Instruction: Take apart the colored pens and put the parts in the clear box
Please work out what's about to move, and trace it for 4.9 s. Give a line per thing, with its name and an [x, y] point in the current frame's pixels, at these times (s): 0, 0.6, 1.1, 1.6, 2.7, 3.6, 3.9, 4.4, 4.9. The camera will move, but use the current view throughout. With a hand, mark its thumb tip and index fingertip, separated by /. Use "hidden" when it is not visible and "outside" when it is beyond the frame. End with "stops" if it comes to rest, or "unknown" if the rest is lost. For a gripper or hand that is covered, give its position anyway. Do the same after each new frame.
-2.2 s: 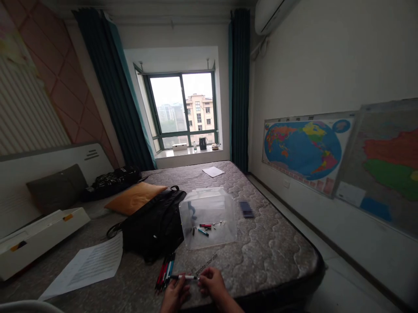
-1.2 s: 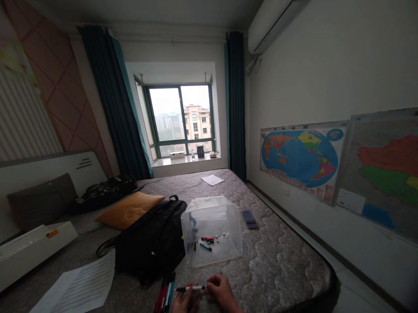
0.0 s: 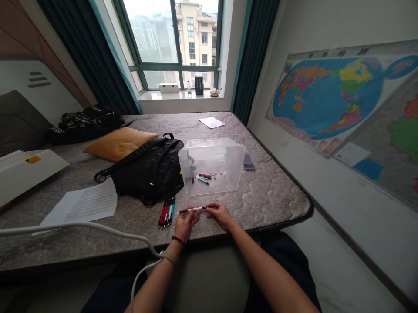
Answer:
left hand: [193, 210]/[192, 208] [193, 209]/[192, 208] [194, 208]/[192, 208] [194, 208]/[192, 208] [194, 208]/[191, 208] [194, 208]/[191, 208] [189, 207]/[189, 211] [192, 209]/[198, 212] [198, 211]/[202, 213]
right hand: [207, 209]/[206, 207] [207, 205]/[204, 213] [204, 207]/[205, 213] [205, 208]/[206, 210] [205, 207]/[206, 214] [204, 209]/[206, 215] [211, 194]/[212, 198] [213, 178]/[213, 178] [206, 196]/[204, 198]

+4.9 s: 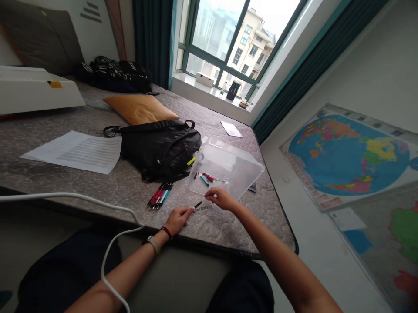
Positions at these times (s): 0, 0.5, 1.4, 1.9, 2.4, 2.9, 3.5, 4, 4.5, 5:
right hand: [207, 199]/[204, 199] [205, 201]/[203, 201] [201, 199]/[206, 206] [201, 199]/[205, 208] [200, 202]/[204, 209] [200, 202]/[208, 213] [201, 203]/[206, 210] [203, 206]/[208, 213] stops

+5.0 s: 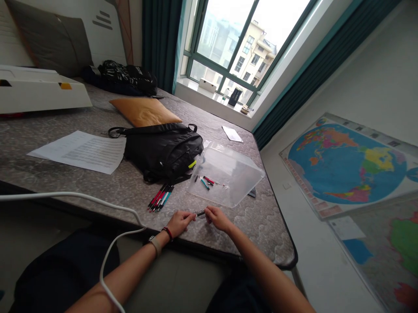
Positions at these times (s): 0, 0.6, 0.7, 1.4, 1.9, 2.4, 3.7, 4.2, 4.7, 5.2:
white pen with black grip: [197, 215] [196, 217] [195, 216] [154, 196] [156, 192] hidden hidden [156, 196] stops
teal pen barrel: [205, 184] [205, 184] [205, 184] [205, 184] [205, 184] [205, 184] [206, 187] [209, 201] [200, 209] [197, 209]
left hand: [196, 215]/[195, 222] [197, 217]/[196, 222] [197, 217]/[195, 221] [164, 195]/[160, 198] [161, 197]/[157, 189] [169, 208]/[172, 198] [210, 189]/[209, 191] [218, 200]/[213, 197] [210, 211]/[212, 208] [203, 213]/[208, 212]
right hand: [205, 209]/[207, 219] [206, 208]/[208, 220] [212, 209]/[211, 220] [235, 222]/[235, 219] stops

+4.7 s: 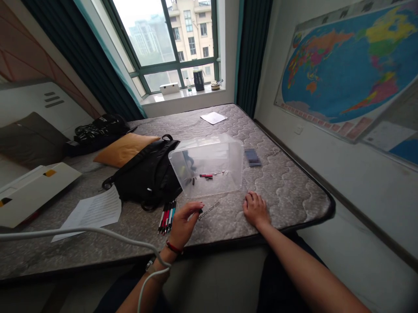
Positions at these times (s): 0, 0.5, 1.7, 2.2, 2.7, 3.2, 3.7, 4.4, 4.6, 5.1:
teal pen barrel: [197, 212] [198, 213] [205, 225] [198, 224] [192, 224] [192, 222] [187, 215] [188, 210] [188, 209] [195, 206]
left hand: [200, 211]/[202, 207] [201, 215]/[205, 211] [207, 245]/[214, 235] unknown
right hand: [246, 202]/[246, 198] [247, 202]/[246, 198] [248, 204]/[246, 201] [251, 209]/[249, 204] [254, 212]/[251, 208] [252, 210]/[249, 207] [245, 202]/[244, 201] [215, 184]/[215, 184] [212, 178]/[209, 177] [214, 174]/[211, 175]

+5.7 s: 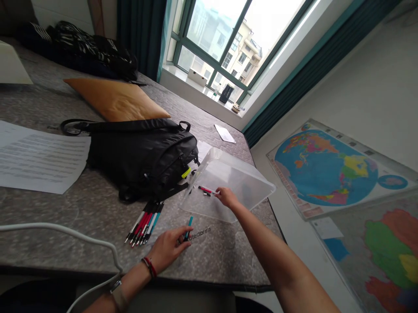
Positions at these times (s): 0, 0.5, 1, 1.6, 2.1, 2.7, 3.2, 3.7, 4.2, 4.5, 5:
teal pen barrel: [189, 228] [189, 229] [189, 229] [188, 229] [186, 228] [185, 234] [181, 229] [191, 231] [189, 233] [190, 234] [190, 239]
left hand: [189, 243]/[193, 231] [189, 246]/[193, 234] [190, 245]/[193, 235] [190, 246]/[193, 235] [190, 241]/[192, 228] [188, 237]/[191, 231] [185, 229]/[187, 223] [189, 238]/[192, 223] [188, 238]/[194, 230] [188, 239]/[193, 231] [189, 240]/[191, 239]
right hand: [215, 195]/[216, 193] [211, 192]/[211, 190] [226, 195]/[224, 194] [227, 198]/[223, 199] [218, 207]/[217, 207] [202, 232]/[202, 229] [199, 231]/[200, 229] [204, 229]/[204, 225] [202, 232]/[199, 230] [202, 234]/[198, 228] [208, 236]/[205, 228]

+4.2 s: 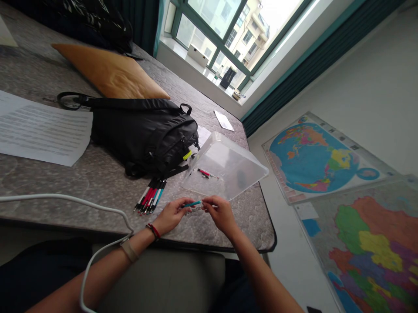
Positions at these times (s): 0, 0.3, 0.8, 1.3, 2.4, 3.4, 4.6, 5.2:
teal pen barrel: [192, 204] [193, 205] [193, 209] [193, 208] [192, 212] [191, 213] [190, 207] [189, 204]
left hand: [191, 208]/[196, 203] [191, 209]/[195, 204] [192, 209]/[194, 209] [193, 210]/[196, 209] [193, 213]/[197, 212] [190, 214]/[194, 214] [190, 211]/[191, 206] [191, 209]/[192, 205]
right hand: [204, 203]/[201, 203] [203, 205]/[200, 201] [209, 206]/[206, 200] [200, 217]/[191, 201] [224, 185]/[223, 182] [211, 173]/[209, 174] [214, 177]/[210, 178] [210, 199]/[212, 198]

